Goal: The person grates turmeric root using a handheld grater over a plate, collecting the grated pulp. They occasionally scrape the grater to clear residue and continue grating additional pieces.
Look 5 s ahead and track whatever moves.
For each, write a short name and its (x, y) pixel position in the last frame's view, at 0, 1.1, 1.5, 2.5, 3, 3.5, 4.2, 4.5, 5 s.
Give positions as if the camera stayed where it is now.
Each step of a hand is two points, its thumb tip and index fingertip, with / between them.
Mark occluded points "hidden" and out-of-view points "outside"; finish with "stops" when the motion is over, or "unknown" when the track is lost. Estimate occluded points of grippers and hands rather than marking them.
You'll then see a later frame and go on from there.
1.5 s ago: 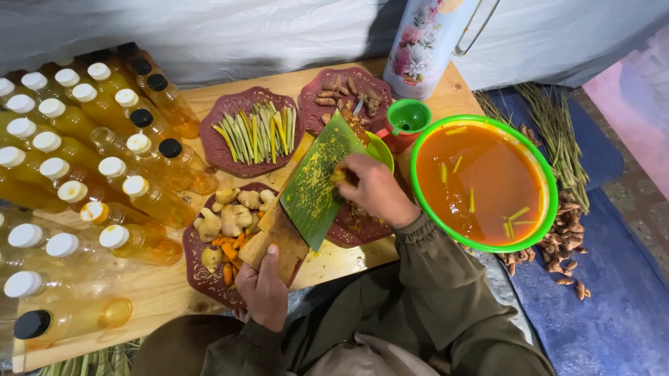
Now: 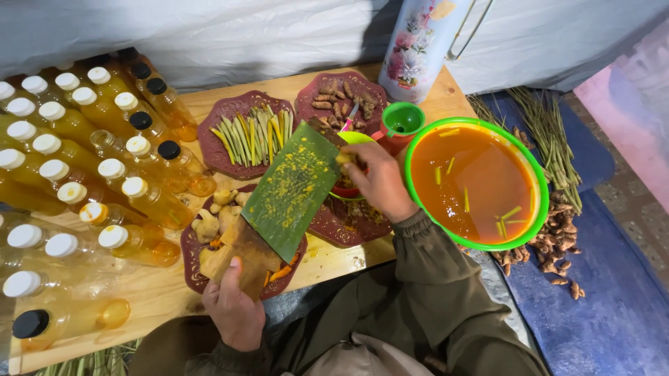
green grater with wooden handle: (280, 207) (241, 216) (246, 219) hidden hidden (285, 232) (283, 222) (284, 228) (289, 222)
small lime-green bowl: (353, 165) (349, 155) (356, 144) (445, 59) (435, 70) (429, 80) (382, 89) stops
red strainer with pulp: (348, 181) (349, 164) (359, 157) (450, 63) (437, 69) (432, 80) (381, 88) stops
piece of turmeric root: (344, 159) hidden hidden hidden hidden hidden (320, 164) (302, 182) (327, 176)
left hand: (236, 263)/(228, 300) (192, 283)/(203, 284) (221, 298)/(199, 286) unknown
right hand: (345, 164)/(343, 150) (352, 185)/(350, 187) (371, 184)/(373, 182) (459, 85)/(461, 81) (442, 103)/(444, 98) (426, 103)/(430, 103) (324, 168)/(310, 153) (302, 189)/(303, 176) (329, 177)/(330, 173)

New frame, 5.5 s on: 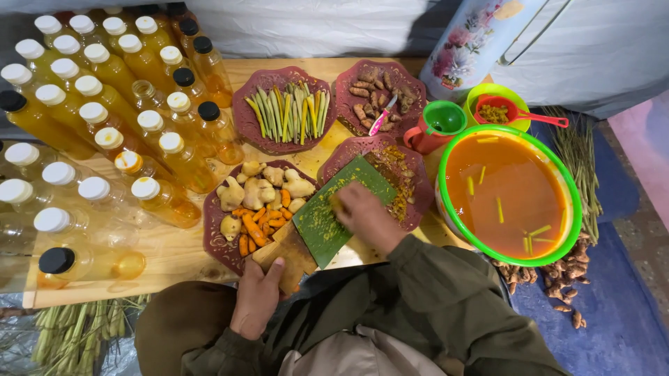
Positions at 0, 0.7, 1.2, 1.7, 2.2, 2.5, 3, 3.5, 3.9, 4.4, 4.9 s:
piece of turmeric root: (337, 203) (354, 186) (335, 212) (332, 219) (326, 224) (358, 193) (341, 206) (320, 225) (363, 186) (354, 196) (320, 226)
left hand: (279, 259)/(265, 252) (300, 285)/(285, 243) (304, 290)/(308, 260) (303, 289)/(309, 261) (300, 293)/(306, 262) stops
right hand: (337, 212)/(336, 211) (353, 190)/(359, 188) (338, 219)/(337, 218) (331, 227)/(337, 225) (326, 230)/(326, 226) (354, 197)/(357, 191) (341, 216)/(343, 216) (319, 232)/(326, 233) (361, 192)/(363, 187) (353, 201)/(356, 202) (321, 231)/(327, 231)

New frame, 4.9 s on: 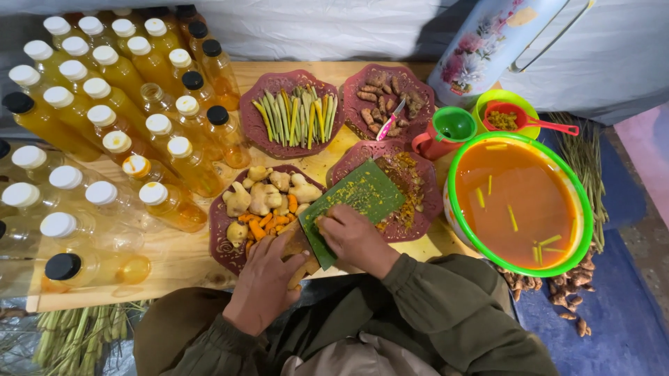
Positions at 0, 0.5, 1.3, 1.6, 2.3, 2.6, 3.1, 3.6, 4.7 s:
piece of turmeric root: (319, 222) (368, 180) (343, 196) (341, 204) (331, 209) (367, 179) (333, 209) (342, 196) (348, 185)
right hand: (320, 227)/(326, 227) (369, 182)/(369, 180) (341, 199)/(346, 202) (340, 209)/(347, 213) (331, 208)/(343, 215) (370, 182)/(372, 184) (334, 213)/(342, 219) (340, 200)/(348, 203) (348, 188)/(355, 192)

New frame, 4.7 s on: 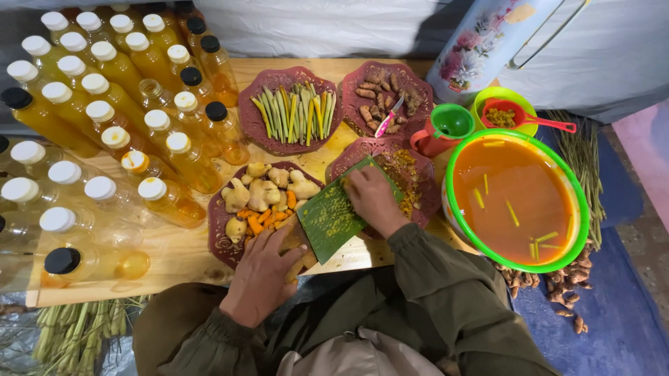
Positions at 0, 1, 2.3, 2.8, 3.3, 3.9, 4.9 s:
piece of turmeric root: (347, 182) (355, 182) (361, 179) (341, 201) (318, 226) (346, 199) (341, 201)
right hand: (347, 185)/(355, 189) (353, 183)/(358, 189) (364, 183)/(365, 185) (348, 196)/(356, 203) (332, 229)/(327, 237) (347, 202)/(352, 205) (330, 211)/(334, 219)

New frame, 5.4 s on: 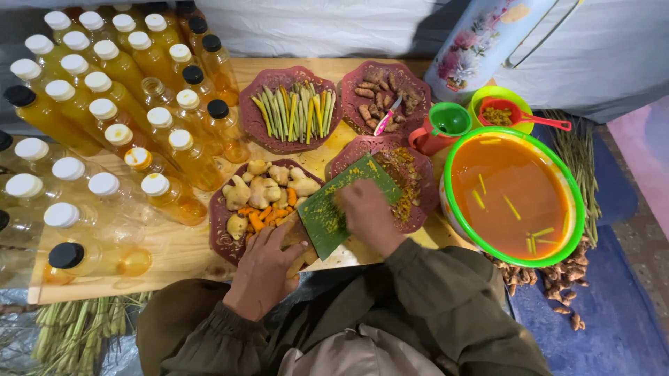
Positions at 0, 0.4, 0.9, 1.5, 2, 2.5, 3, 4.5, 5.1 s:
piece of turmeric root: (339, 200) (364, 177) (373, 171) (323, 219) (359, 177) (357, 176) (340, 194) (364, 177) (350, 187)
right hand: (345, 202)/(341, 204) (375, 178)/(371, 180) (372, 170)/(368, 169) (323, 224)/(323, 221) (357, 183)/(356, 169) (359, 181)/(363, 181) (344, 196)/(345, 197) (363, 177)/(368, 179) (352, 186)/(358, 193)

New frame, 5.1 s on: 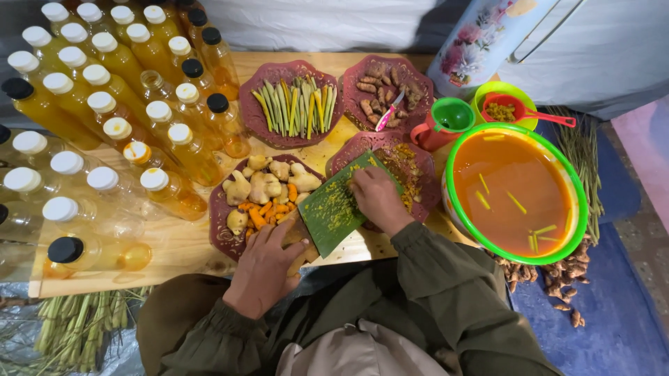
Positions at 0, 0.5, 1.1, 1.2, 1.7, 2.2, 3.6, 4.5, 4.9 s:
right hand: (355, 182)/(361, 189) (336, 209)/(340, 219) (323, 222)/(336, 230) (339, 207)/(344, 219) (328, 212)/(336, 216) (353, 181)/(359, 188) (350, 181)/(354, 186) (319, 215)/(326, 226) (349, 180)/(353, 185)

